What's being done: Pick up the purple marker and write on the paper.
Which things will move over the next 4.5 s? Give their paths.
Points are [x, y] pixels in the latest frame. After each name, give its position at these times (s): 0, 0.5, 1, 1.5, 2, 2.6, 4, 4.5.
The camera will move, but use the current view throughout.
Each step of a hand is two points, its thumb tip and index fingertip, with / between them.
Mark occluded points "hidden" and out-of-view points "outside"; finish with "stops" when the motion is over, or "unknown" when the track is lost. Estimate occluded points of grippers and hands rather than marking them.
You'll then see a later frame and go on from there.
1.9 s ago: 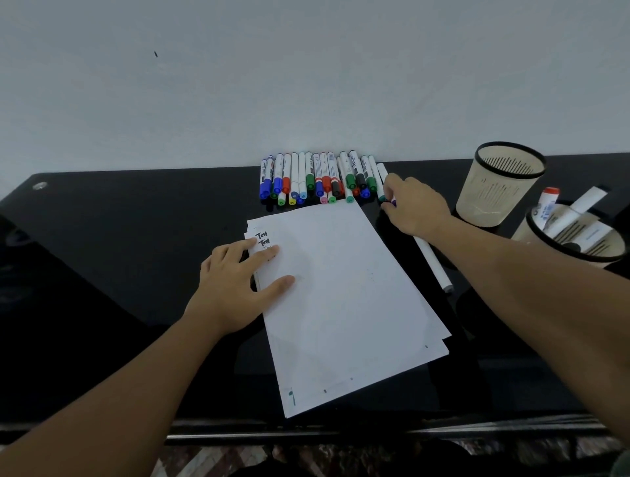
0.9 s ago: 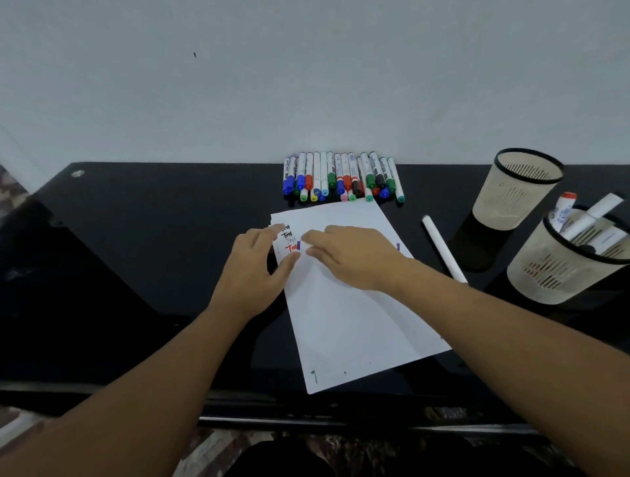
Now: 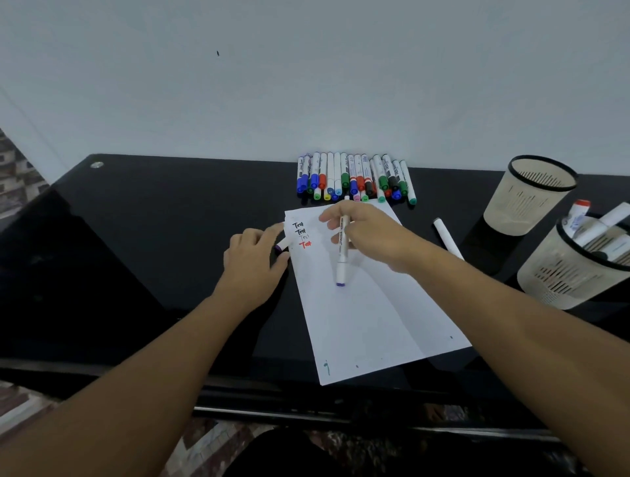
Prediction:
white marker with purple end: [343, 246] [344, 199] [344, 234] [338, 237] [339, 237] [343, 236] [348, 235] [349, 236]
left hand: [283, 251]/[279, 225] [286, 252]/[293, 242] [284, 253]/[293, 243] [284, 253]/[293, 243] [283, 252]/[292, 242] [285, 253]/[293, 243] [285, 254]/[293, 244] [278, 249]/[276, 242]
right hand: [349, 231]/[320, 224] [328, 210]/[321, 218] [320, 232]/[318, 239] [315, 237]/[313, 244] [316, 237]/[314, 243] [320, 237]/[321, 248] [325, 233]/[325, 244] [332, 226]/[328, 221]

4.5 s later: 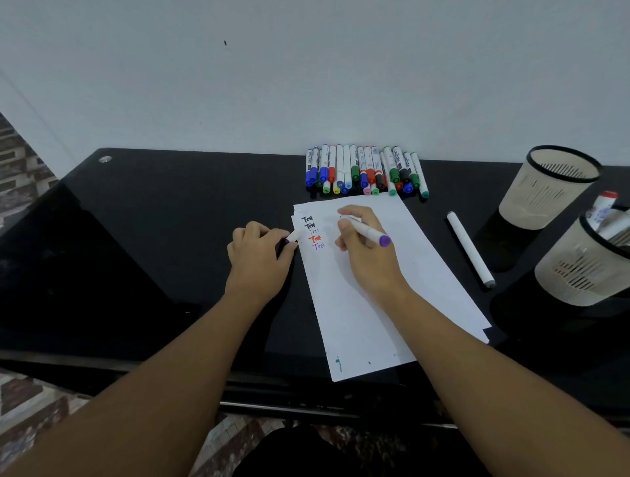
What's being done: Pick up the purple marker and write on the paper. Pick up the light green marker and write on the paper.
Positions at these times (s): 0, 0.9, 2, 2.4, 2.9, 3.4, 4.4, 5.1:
white marker with purple end: [362, 229] [346, 234] [350, 241] [371, 254] [431, 198] outside [597, 214] [597, 214]
white cap with purple tip: [291, 237] [294, 232] [326, 218] [376, 288] [449, 159] outside hidden [600, 204]
left hand: [289, 242]/[286, 235] [289, 237]/[293, 228] [314, 256]/[302, 234] [327, 265]/[316, 226] [346, 294]/[338, 249] [350, 296]/[339, 250] [351, 277]/[335, 241] [337, 265]/[327, 237]
right hand: [345, 218]/[340, 213] [343, 234]/[337, 227] [342, 234]/[322, 204] [370, 230]/[343, 226] [424, 208]/[429, 231] outside [526, 168]/[524, 173] [423, 200]/[420, 192]

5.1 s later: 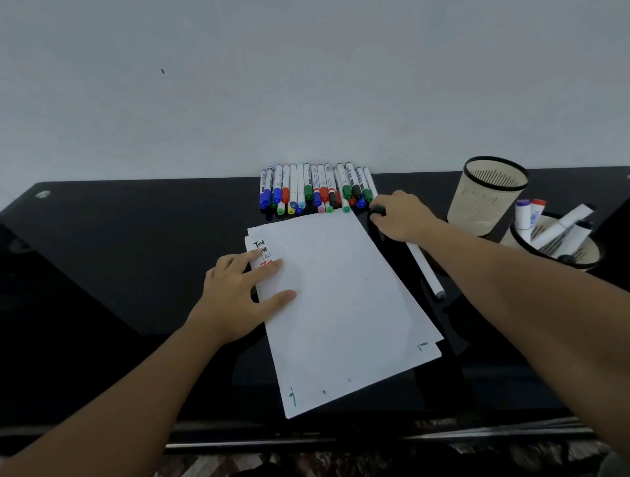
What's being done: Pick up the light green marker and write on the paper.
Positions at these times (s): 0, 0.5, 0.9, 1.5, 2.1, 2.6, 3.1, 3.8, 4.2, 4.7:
white marker with light green end: [372, 187] [384, 190] [337, 181] [324, 263] [313, 266] [323, 264] [286, 257] [315, 258] [311, 259] [303, 258]
white cap with light green tip: [383, 199] [389, 194] [336, 181] [280, 268] [278, 269] [273, 269] [251, 264] [251, 266] stops
left hand: [287, 290]/[279, 260] [286, 290]/[278, 259] [285, 284]/[268, 251] [271, 277]/[267, 257] [265, 278]/[266, 263] [264, 277]/[263, 263] [248, 278]/[247, 246] [241, 279]/[257, 250] [240, 282]/[258, 268] [242, 282]/[257, 269]
right hand: [373, 214]/[371, 206] [386, 190]/[391, 186] [340, 188]/[336, 173] [286, 266]/[287, 260] [285, 270]/[287, 262] [286, 269]/[283, 250] [308, 269]/[286, 247] [283, 262]/[284, 257] [279, 266]/[282, 268] [275, 267]/[277, 269]

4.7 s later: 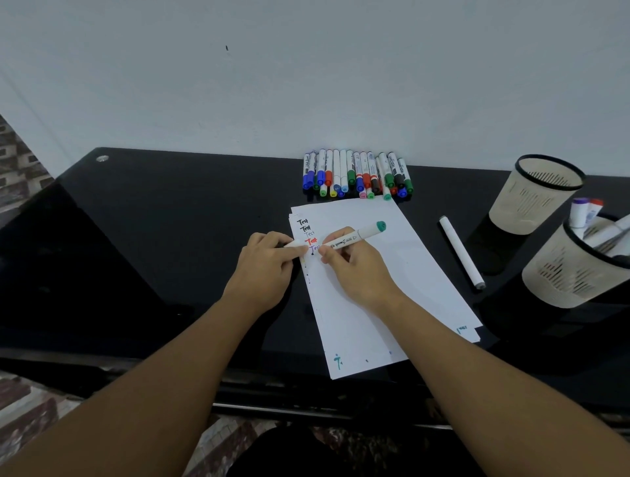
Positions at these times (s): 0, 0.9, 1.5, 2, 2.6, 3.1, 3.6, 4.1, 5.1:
white marker with light green end: [349, 238] [354, 239] [354, 239] [353, 238] [360, 236] [337, 243] [347, 241] [338, 247] hidden
left hand: [288, 256]/[302, 245] [287, 255]/[302, 246] [287, 255]/[303, 246] [287, 255]/[303, 245] [291, 255]/[294, 232] [291, 250]/[293, 241] [290, 246]/[292, 237] [296, 252]/[300, 240] [319, 266]/[301, 225]
right hand: [323, 244]/[323, 246] [327, 243]/[327, 246] [330, 242]/[331, 244] [330, 241]/[331, 242] [334, 238]/[335, 238] [353, 233]/[337, 211] [344, 242]/[338, 234] [329, 244]/[321, 235] [337, 240]/[314, 209]

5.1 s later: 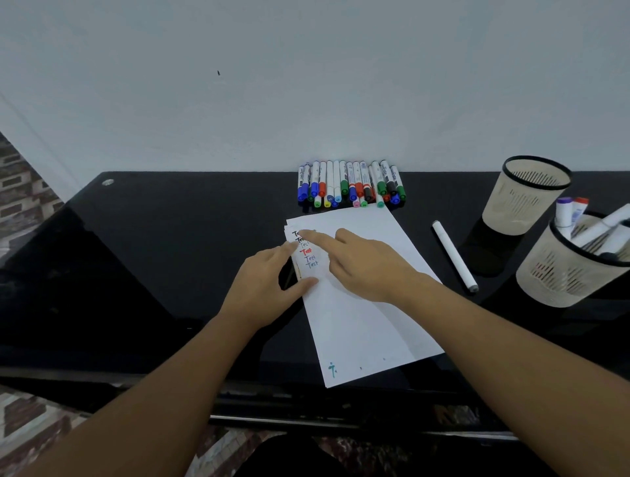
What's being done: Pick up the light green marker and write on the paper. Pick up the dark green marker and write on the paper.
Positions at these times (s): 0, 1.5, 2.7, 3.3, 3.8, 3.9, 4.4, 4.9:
white marker with light green end: hidden [425, 220] [560, 210] [567, 219] stops
white marker with dark green end: [398, 182] [398, 182] [398, 182] [398, 182] [398, 182] [398, 182] [405, 189] [418, 178]
white cap with light green tip: hidden [439, 193] [560, 203] [568, 211] stops
dark green marker cap: [402, 192] [402, 192] [402, 192] [402, 192] [402, 192] [402, 192] [409, 203] [424, 180]
left hand: [312, 276]/[295, 237] [342, 303]/[330, 263] [348, 306]/[332, 264] [339, 278]/[322, 247] [328, 279]/[318, 253] stops
right hand: [328, 250]/[305, 221] [413, 225]/[405, 236] [585, 202]/[595, 203] [435, 214]/[435, 213] [411, 204]/[402, 197] [409, 202]/[399, 194] [404, 206]/[405, 200] [421, 184]/[422, 174]

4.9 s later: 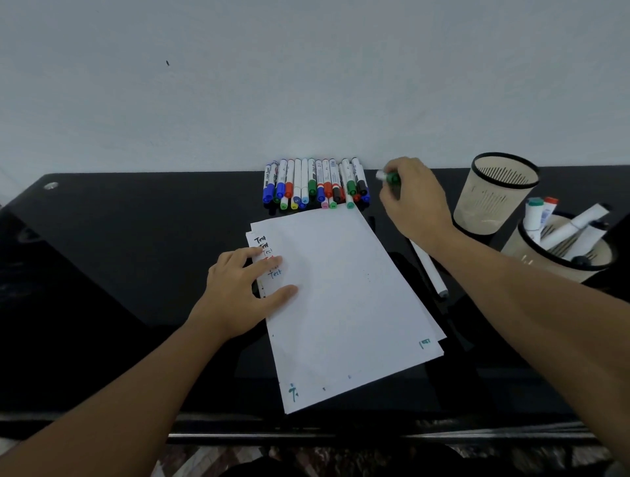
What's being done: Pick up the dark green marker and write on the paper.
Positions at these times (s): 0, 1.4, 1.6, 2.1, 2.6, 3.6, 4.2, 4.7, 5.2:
white marker with dark green end: [387, 177] [306, 269] [304, 244] [301, 265] [306, 266] [302, 265] [305, 266] [307, 265] [310, 265]
dark green marker cap: [393, 179] [283, 268] [260, 259] [243, 266] stops
left hand: [289, 287]/[279, 257] [267, 278]/[268, 261] [251, 270]/[249, 260] [255, 288]/[261, 258] [262, 292]/[261, 265] stops
right hand: [389, 184]/[390, 173] [281, 271]/[295, 258] [310, 254]/[294, 244] [294, 264]/[291, 254] [283, 266]/[287, 266] [282, 270]/[285, 286] [283, 269]/[290, 280] [287, 268]/[294, 283] [288, 265]/[293, 281]

